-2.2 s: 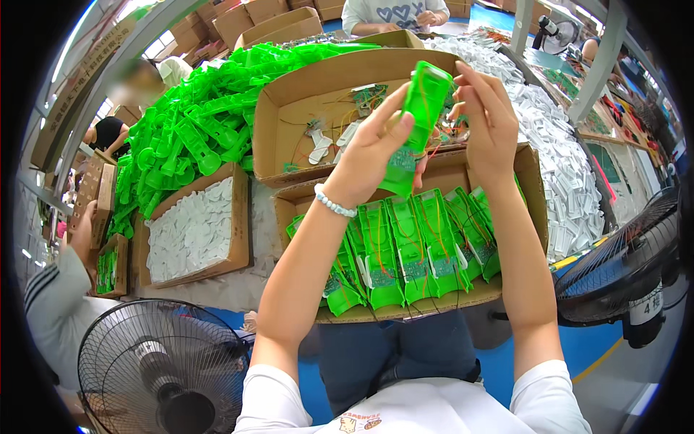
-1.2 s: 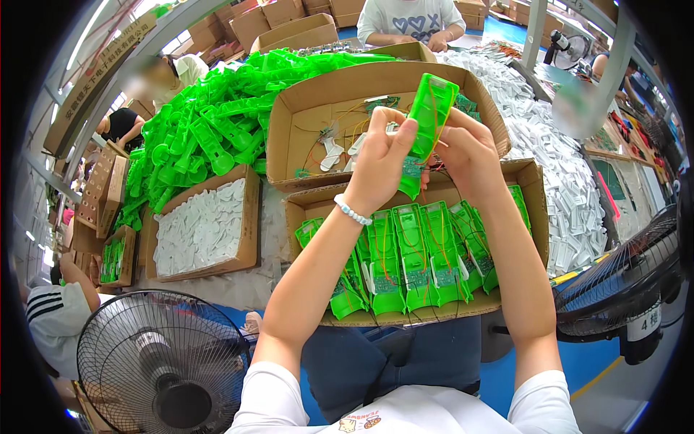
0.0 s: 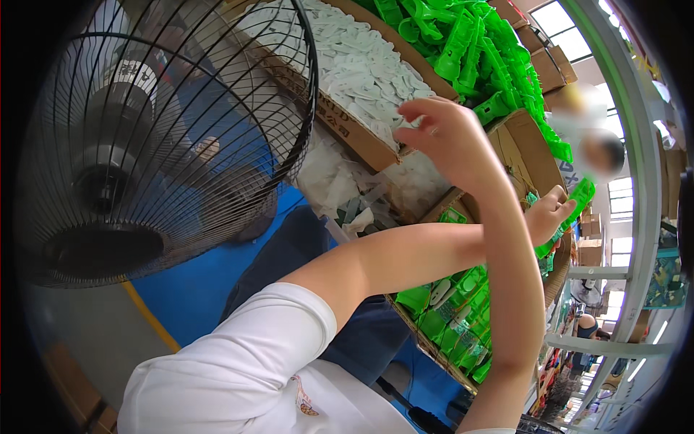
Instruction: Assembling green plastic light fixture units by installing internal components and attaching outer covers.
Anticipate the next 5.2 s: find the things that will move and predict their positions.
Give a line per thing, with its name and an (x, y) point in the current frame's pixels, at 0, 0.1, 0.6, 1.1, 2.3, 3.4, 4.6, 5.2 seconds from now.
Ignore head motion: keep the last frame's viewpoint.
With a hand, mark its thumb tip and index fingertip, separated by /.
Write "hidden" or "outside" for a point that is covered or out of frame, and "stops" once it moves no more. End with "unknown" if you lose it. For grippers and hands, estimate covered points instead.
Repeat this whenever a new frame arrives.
green plastic housing: (570, 212) (570, 204) (566, 182) (553, 200) (554, 235) (555, 241) (567, 235) (579, 247)
small white plastic cover: hidden (387, 125) (484, 123) (556, 257) (543, 255) (544, 256) (555, 238) (559, 260)
left hand: (569, 200)/(560, 204) (571, 196)/(564, 203) (548, 167)/(555, 173) (561, 184)/(557, 195) (563, 229)/(560, 228) (564, 238)/(568, 218) (577, 225)/(576, 232) (575, 247)/(582, 239)
right hand: (404, 133)/(404, 115) (385, 132)/(389, 116) (504, 129)/(500, 110) (560, 255)/(565, 242) (544, 259)/(551, 246) (551, 257)/(549, 254) (557, 266)/(567, 256) (546, 266)/(564, 264)

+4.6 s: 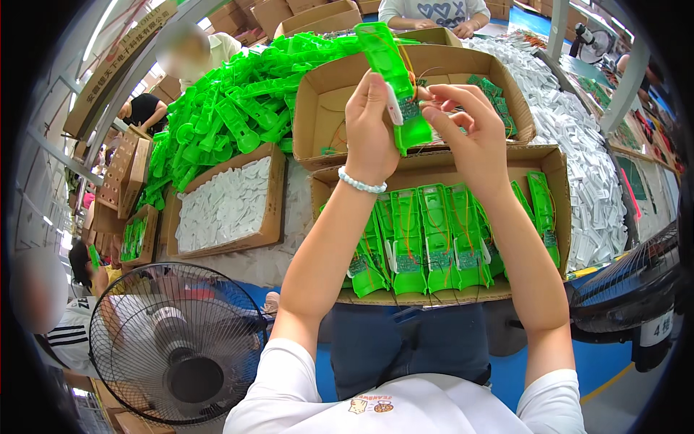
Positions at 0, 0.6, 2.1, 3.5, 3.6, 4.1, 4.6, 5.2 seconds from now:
green plastic housing: (395, 87) (409, 75) (341, 254) stops
small white plastic cover: (394, 105) (420, 108) hidden hidden hidden hidden hidden hidden
circuit board with wires and white module: hidden hidden (452, 114) outside outside (331, 254) (352, 336) (398, 321)
left hand: (378, 75)/(406, 67) (396, 87)/(411, 62) (349, 355)/(353, 351) (345, 355)/(348, 349) (341, 351)/(344, 344) (303, 321)/(296, 295) (348, 350)/(347, 330) (273, 210)/(275, 193)
right hand: (428, 113)/(430, 90) (431, 125)/(447, 94) (453, 113)/(463, 107) outside outside (352, 258)/(344, 232) (366, 332)/(359, 324) (403, 328)/(407, 314)

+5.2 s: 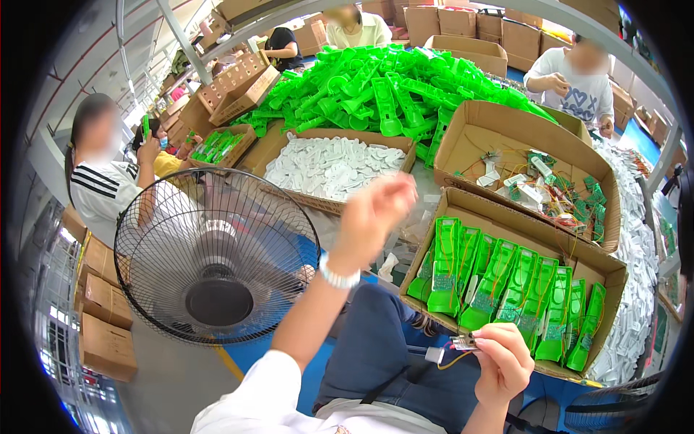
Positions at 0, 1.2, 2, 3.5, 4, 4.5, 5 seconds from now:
circuit board with wires and white module: (465, 343) (470, 315) (443, 327) (452, 338) (447, 328) (431, 328) (428, 358)
green plastic housing: hidden (451, 234) (464, 289) (478, 301) (465, 296) (426, 290) (448, 323)
left hand: (405, 197)/(409, 184) (455, 250)/(452, 212) (430, 305)/(450, 277) (439, 326)/(457, 293) (429, 311)/(451, 281) (404, 318)/(418, 264) (427, 337)/(442, 307)
right hand: (464, 350)/(477, 339) (490, 320)/(490, 311) (461, 327)/(465, 318) (470, 340)/(477, 316) (471, 330)/(474, 311) (438, 351)/(442, 337) (507, 325)/(515, 318)

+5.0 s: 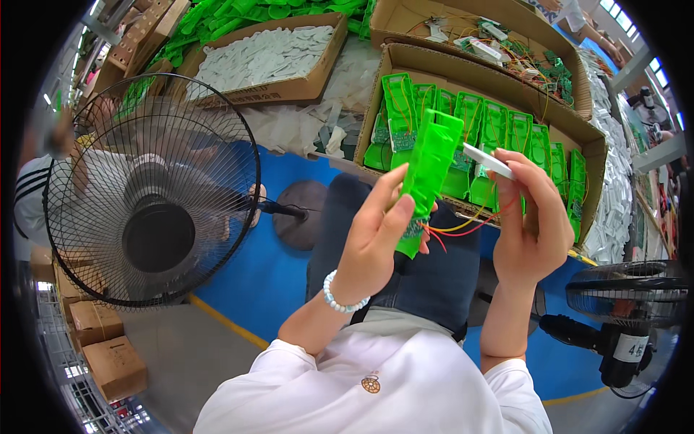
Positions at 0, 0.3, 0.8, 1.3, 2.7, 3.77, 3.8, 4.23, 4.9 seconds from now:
circuit board with wires and white module: (414, 228) (422, 236) (421, 287) (421, 252) (585, 208) (560, 194) (559, 195) (562, 196) (564, 194)
green plastic housing: (427, 181) (444, 197) (457, 236) (438, 210) (602, 185) (554, 170) (554, 171) (558, 175) (559, 178)
left hand: (406, 200)/(414, 166) (426, 224)/(433, 189) (413, 245)/(454, 236) (411, 224)/(433, 221) (426, 235)/(416, 178) (260, 58)/(261, 57) (260, 58)/(261, 57) (263, 60)/(265, 58) (325, 36)/(324, 30)
right hand: (503, 173)/(514, 158) (508, 179)/(514, 159) (481, 184)/(489, 149) (454, 206)/(436, 186) (563, 208)/(596, 203) (557, 204)/(571, 191) (557, 205)/(572, 191) (558, 207)/(573, 193) (552, 86)/(555, 83)

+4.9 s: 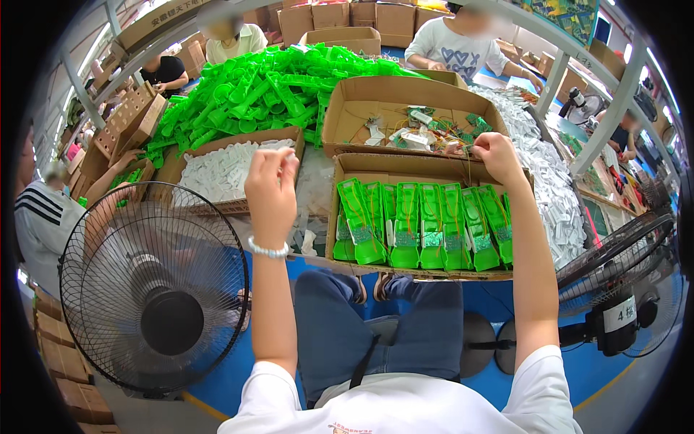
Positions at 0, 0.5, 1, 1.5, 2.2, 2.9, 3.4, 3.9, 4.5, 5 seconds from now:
circuit board with wires and white module: (502, 234) (502, 234) (508, 235) (484, 243) (431, 266) (376, 287) (330, 297) (352, 293) (392, 285) hidden
green plastic housing: (497, 222) (497, 222) (503, 222) (470, 210) (355, 266) (369, 263) (321, 274) (343, 269) (387, 261) (402, 257)
small white plastic cover: (291, 161) (306, 177) (324, 197) (345, 221) (410, 287) (474, 282) (511, 273) (426, 285) (404, 287) (403, 288)
left hand: (291, 159)/(289, 154) (272, 165)/(273, 160) (275, 168)/(274, 165) (319, 219)/(326, 217) (393, 291)/(390, 288) (363, 259)/(370, 230) (306, 275)/(330, 250) (332, 268)/(337, 243) (377, 260)/(377, 236) (392, 271)/(387, 247)
right hand: (475, 148)/(478, 143) (504, 133)/(504, 132) (512, 246)/(526, 230) (478, 270)/(504, 250) (400, 299)/(400, 287) (474, 288)/(474, 279) (509, 280)/(513, 265) (435, 283)/(435, 264) (410, 287)/(410, 270) (409, 285)/(409, 272)

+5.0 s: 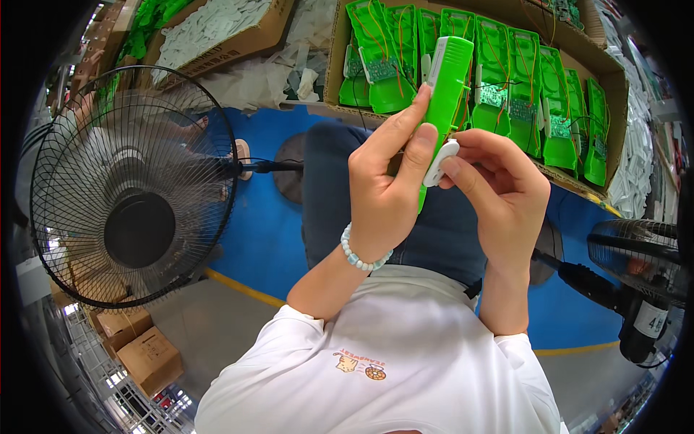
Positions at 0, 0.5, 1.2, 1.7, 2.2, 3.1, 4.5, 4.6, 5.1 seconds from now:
circuit board with wires and white module: hidden hidden hidden hidden (402, 158) (404, 162) (573, 124) stops
green plastic housing: (444, 114) (436, 112) (425, 116) (431, 120) (404, 123) (413, 119) (569, 111) stops
small white plastic cover: (440, 163) (430, 155) (430, 151) (429, 159) (376, 144) (386, 143) hidden hidden hidden
green plastic housing: (595, 132) (595, 132) (595, 132) (595, 132) (595, 132) (595, 132) (603, 143) (612, 135) (388, 121)
left hand: (426, 133)/(421, 93) (417, 127)/(412, 90) (403, 127)/(398, 88) (410, 136)/(401, 98) (372, 118)/(394, 94) (364, 121)/(413, 120) (440, 182)/(455, 162) (438, 184)/(454, 164) (339, 125)/(389, 79)
right hand: (451, 161)/(454, 140) (435, 150)/(431, 147) (436, 146)/(436, 142) (431, 152)/(436, 152) (407, 176)/(404, 138) (408, 174)/(408, 140) (603, 169)/(614, 167) (616, 168)/(625, 169) (432, 199)/(446, 190)

